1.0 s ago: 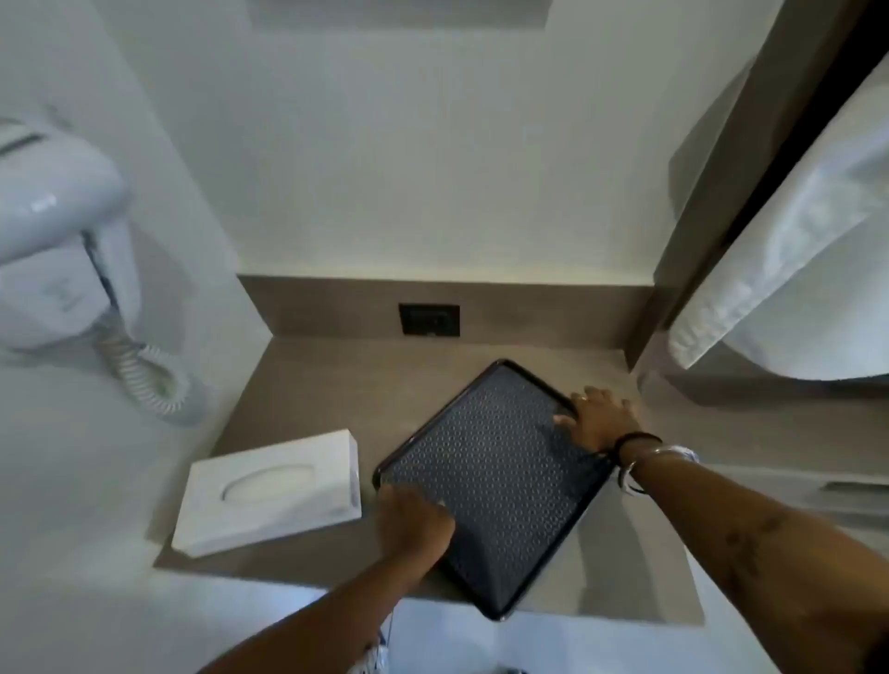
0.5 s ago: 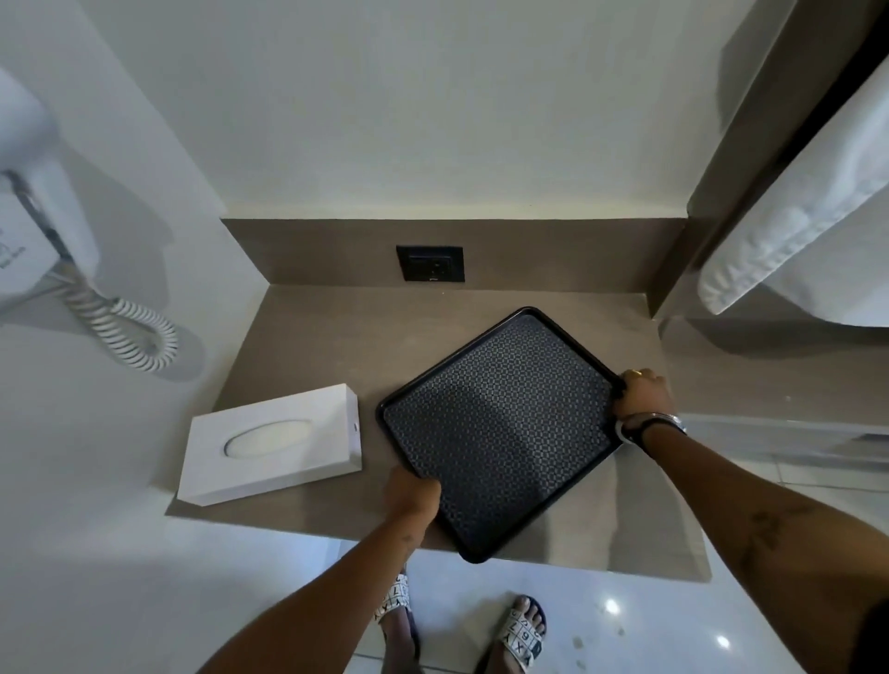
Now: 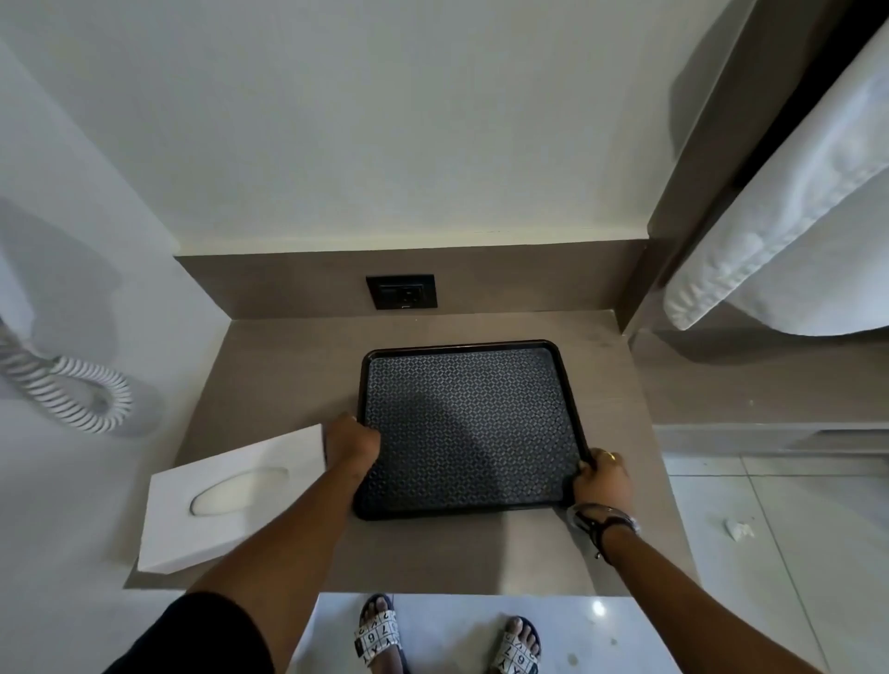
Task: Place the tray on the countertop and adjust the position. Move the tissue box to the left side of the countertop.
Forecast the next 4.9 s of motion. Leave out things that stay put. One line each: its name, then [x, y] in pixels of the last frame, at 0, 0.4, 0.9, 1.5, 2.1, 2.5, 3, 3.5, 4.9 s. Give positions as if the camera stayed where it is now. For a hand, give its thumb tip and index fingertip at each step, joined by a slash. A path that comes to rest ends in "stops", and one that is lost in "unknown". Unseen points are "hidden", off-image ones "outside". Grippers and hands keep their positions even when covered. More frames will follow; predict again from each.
black textured tray: [469, 428] [469, 424] [466, 422] [458, 391] [453, 377] stops
white tissue box: [239, 496] [239, 496] [239, 496] [239, 496] [239, 496] [239, 496] [249, 495] [229, 395] [224, 365]
left hand: [367, 433]/[363, 436] [387, 435]/[370, 429] [445, 504]/[415, 452] [438, 470]/[412, 434] [432, 456]/[414, 419] [361, 469]/[344, 398] [246, 549]/[250, 436] [267, 401]/[200, 363] [268, 405]/[229, 358]
right hand: [587, 471]/[586, 463] [577, 470]/[586, 470] [475, 508]/[505, 468] [466, 468]/[492, 430] [459, 446]/[485, 410] [392, 537]/[401, 485] [351, 552]/[363, 491] [351, 545]/[360, 484] [357, 544]/[363, 486]

